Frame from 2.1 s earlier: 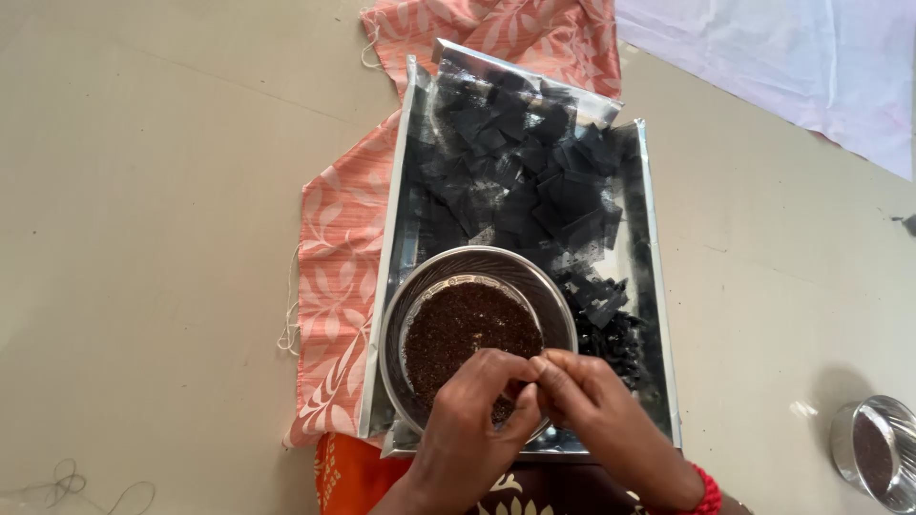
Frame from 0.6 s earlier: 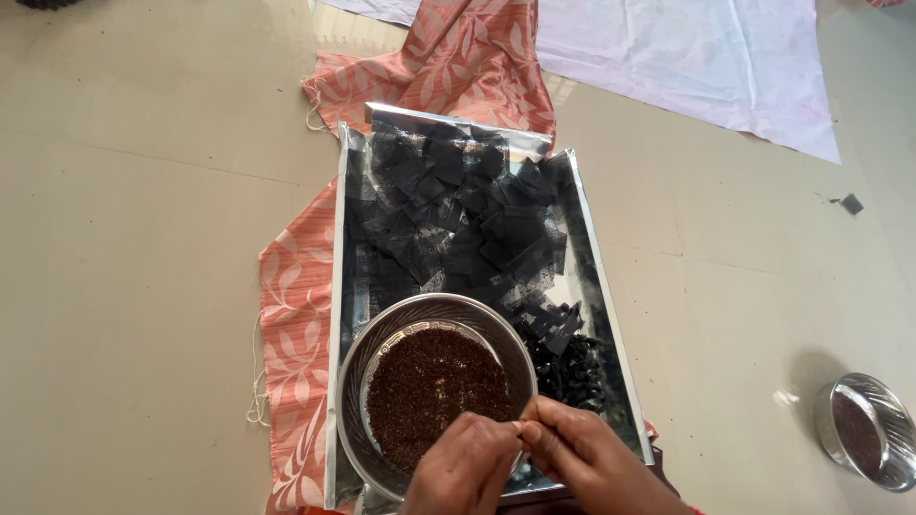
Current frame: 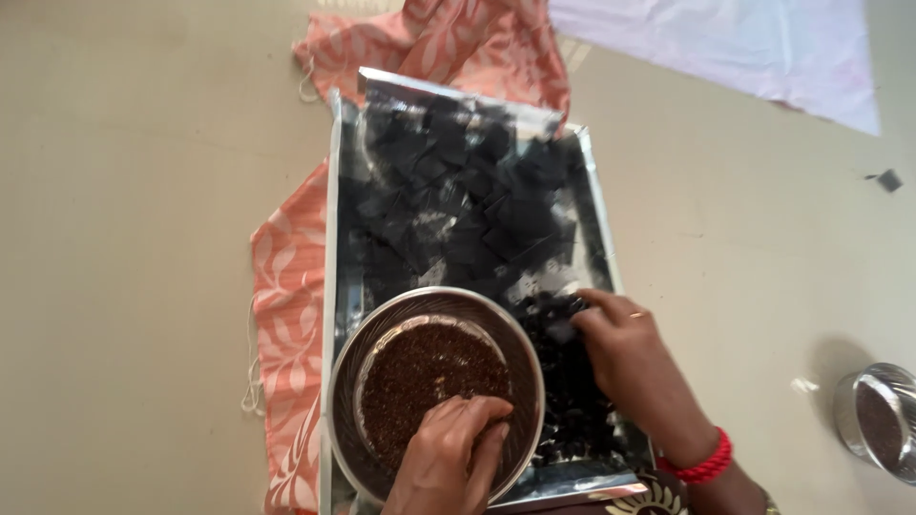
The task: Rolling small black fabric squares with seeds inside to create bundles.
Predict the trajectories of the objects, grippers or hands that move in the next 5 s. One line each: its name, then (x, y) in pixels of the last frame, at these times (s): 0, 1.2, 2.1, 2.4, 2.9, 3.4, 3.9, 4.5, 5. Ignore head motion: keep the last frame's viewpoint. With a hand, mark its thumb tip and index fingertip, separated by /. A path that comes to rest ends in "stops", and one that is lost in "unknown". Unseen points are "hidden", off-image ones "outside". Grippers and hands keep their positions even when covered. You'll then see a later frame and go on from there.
black fabric square: (565, 316) (558, 323) (539, 254) (543, 258) (557, 280) (528, 314) (458, 318) (429, 355) (441, 370)
left hand: (499, 430)/(503, 414) (429, 376)/(429, 354) (375, 349)/(372, 310) (385, 354)/(374, 312) (470, 365)/(471, 335) (507, 310)/(508, 316) (456, 314)/(459, 313) (416, 352)/(435, 343) (432, 367)/(454, 354)
right hand: (587, 333)/(575, 315) (573, 318)/(558, 308) (536, 238)/(523, 229) (543, 260)/(534, 232) (599, 286)/(588, 271) (566, 320)/(561, 307) (558, 333)/(541, 312) (481, 420)/(462, 407) (470, 375)/(456, 357)

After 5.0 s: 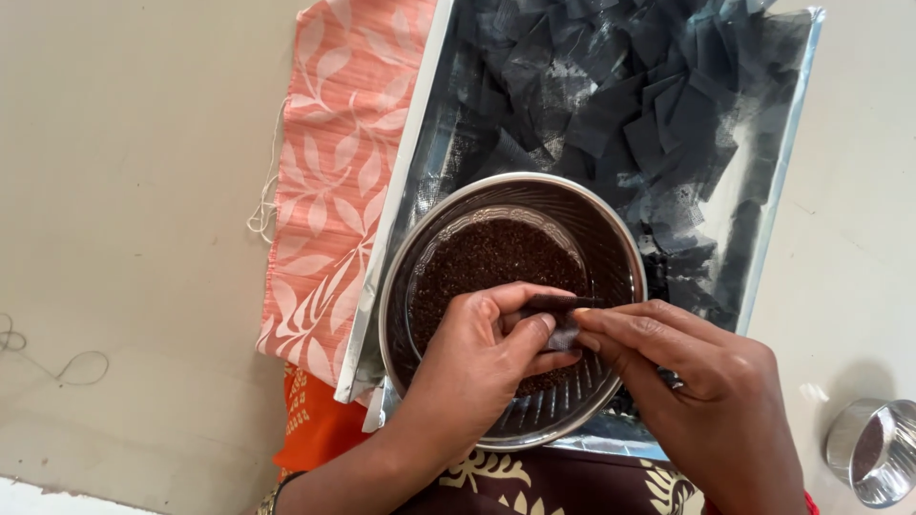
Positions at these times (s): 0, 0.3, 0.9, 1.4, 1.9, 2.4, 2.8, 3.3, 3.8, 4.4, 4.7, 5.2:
black fabric square: (561, 320) (559, 320) (558, 322) (562, 328) (560, 320) (574, 334) (584, 339) (567, 333) (590, 320) (611, 336) (616, 334) (600, 330)
left hand: (554, 313)/(581, 303) (548, 312)/(578, 309) (544, 316)/(576, 314) (547, 315)/(577, 312) (545, 310)/(572, 304) (570, 327)/(594, 316) (568, 327)/(594, 317) (561, 322)/(594, 318) (586, 327)/(607, 323) (596, 353)/(609, 329) (610, 353)/(620, 330) (600, 336)/(605, 304)
right hand: (602, 344)/(590, 314) (602, 348)/(590, 313) (604, 350)/(593, 309) (609, 352)/(608, 317) (614, 411)/(590, 374) (619, 334)/(608, 301) (622, 338)/(614, 315) (599, 363)/(597, 337) (626, 341)/(619, 320) (624, 347)/(629, 324) (623, 345)/(619, 302) (612, 352)/(613, 317)

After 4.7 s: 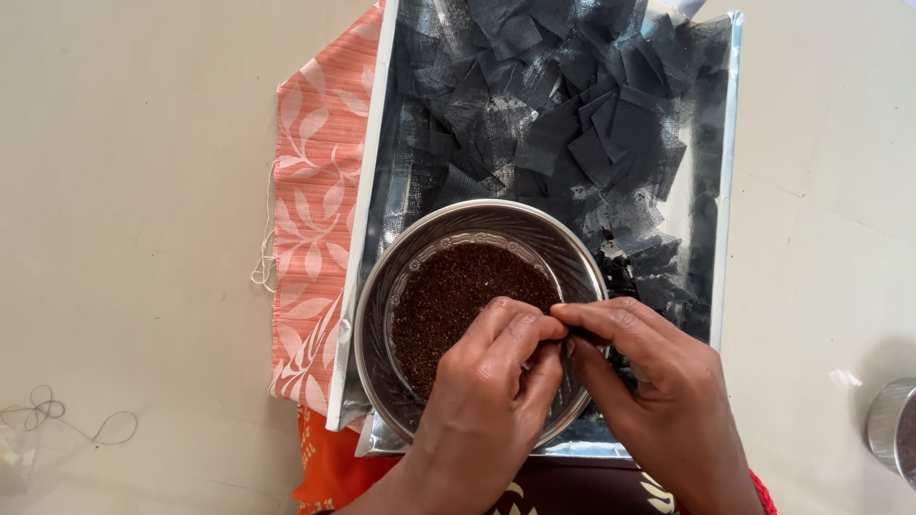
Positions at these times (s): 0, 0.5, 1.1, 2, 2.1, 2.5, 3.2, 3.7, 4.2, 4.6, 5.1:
black fabric square: (564, 338) (548, 336) (574, 340) (563, 344) (567, 350) (553, 377) (539, 379) (556, 381) (532, 378) (554, 387) (531, 383)
left hand: (557, 356)/(559, 333) (546, 341)/(541, 310) (552, 342)/(549, 321) (552, 355)/(561, 345) (550, 362)/(560, 345) (537, 367)/(543, 359) (536, 377)/(527, 359) (545, 395)/(536, 384) (530, 379)/(515, 353) (550, 400)/(543, 391) (525, 388)/(511, 363)
right hand: (578, 348)/(566, 308) (568, 356)/(562, 323) (592, 344)/(583, 329) (577, 359)/(573, 348) (581, 361)/(578, 346) (568, 396)/(565, 378) (567, 416)/(547, 344) (568, 367)/(566, 408) (554, 419)/(541, 357) (566, 372)/(570, 412) (545, 404)/(543, 370)

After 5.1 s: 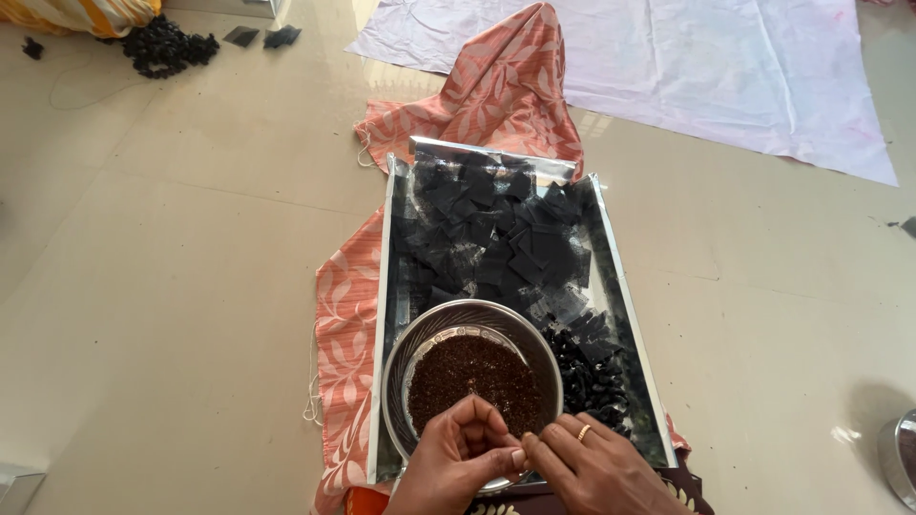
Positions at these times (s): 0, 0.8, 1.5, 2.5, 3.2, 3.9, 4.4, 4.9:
black fabric square: hidden hidden (585, 353) (561, 370) (516, 370) (504, 397) (495, 386) (565, 366)
black fabric square: hidden hidden hidden hidden hidden hidden (482, 404) (434, 353)
left hand: (517, 449)/(502, 434) (507, 451)/(497, 430) (532, 446)/(528, 417) (500, 419)/(501, 406) (487, 388)/(498, 376) (492, 409)/(510, 412) (470, 405)/(484, 408) (414, 357)/(432, 363)
right hand: (541, 469)/(531, 437) (531, 474)/(516, 437) (562, 427)/(579, 434) (586, 372)/(572, 367) (518, 446)/(500, 405) (526, 393)/(513, 375) (512, 418)/(489, 359) (576, 369)/(566, 369)

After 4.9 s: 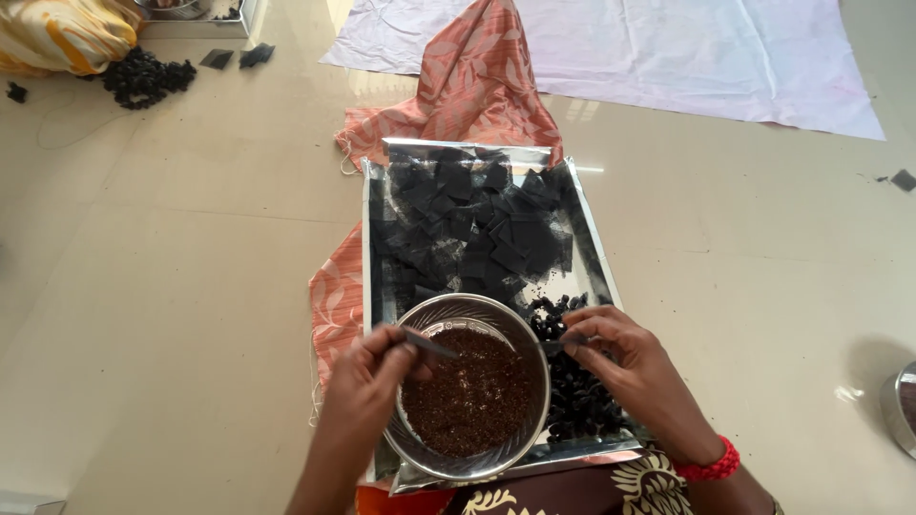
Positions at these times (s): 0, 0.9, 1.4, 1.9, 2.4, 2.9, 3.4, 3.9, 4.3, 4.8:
black fabric square: (560, 345) (525, 364) (515, 363) (501, 379) (471, 377) (494, 389) (504, 400) (511, 394) (516, 405) (520, 404)
left hand: (408, 350)/(427, 355) (421, 321)/(421, 318) (494, 359)/(496, 339) (487, 372)/(488, 364) (455, 372)/(468, 363) (479, 388)/(491, 375) (501, 394)/(518, 385) (490, 390)/(506, 381) (504, 398)/(523, 387) (509, 400)/(526, 389)
right hand: (570, 347)/(561, 348) (551, 362)/(541, 349) (530, 367)/(523, 384) (520, 369)/(510, 367) (510, 444)/(498, 428) (534, 410)/(519, 396) (532, 401)/(511, 386) (548, 387)/(532, 371) (534, 397)/(537, 379) (536, 399)/(533, 377)

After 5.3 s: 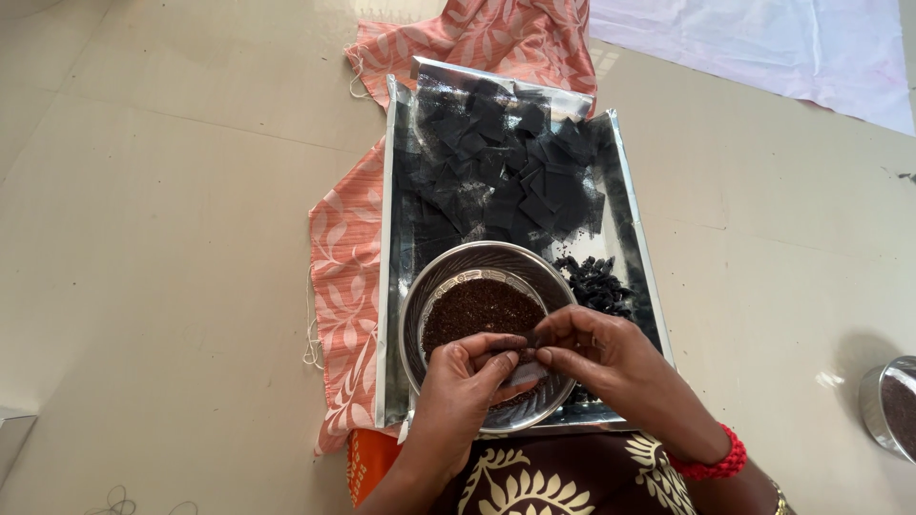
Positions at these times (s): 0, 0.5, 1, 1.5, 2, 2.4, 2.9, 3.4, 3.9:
left hand: (515, 350)/(531, 342) (506, 347)/(523, 343) (513, 358)/(532, 354) (503, 356)/(510, 344) (538, 373)/(530, 332) (528, 359)/(529, 347) (522, 362)/(522, 349) (519, 362)/(519, 354) (529, 371)/(534, 358)
right hand: (545, 353)/(533, 341) (548, 372)/(530, 352) (540, 364)/(531, 351) (546, 363)/(535, 351) (550, 357)/(542, 348) (546, 361)/(538, 351) (546, 364)/(538, 358) (535, 374)/(526, 356) (549, 362)/(539, 359)

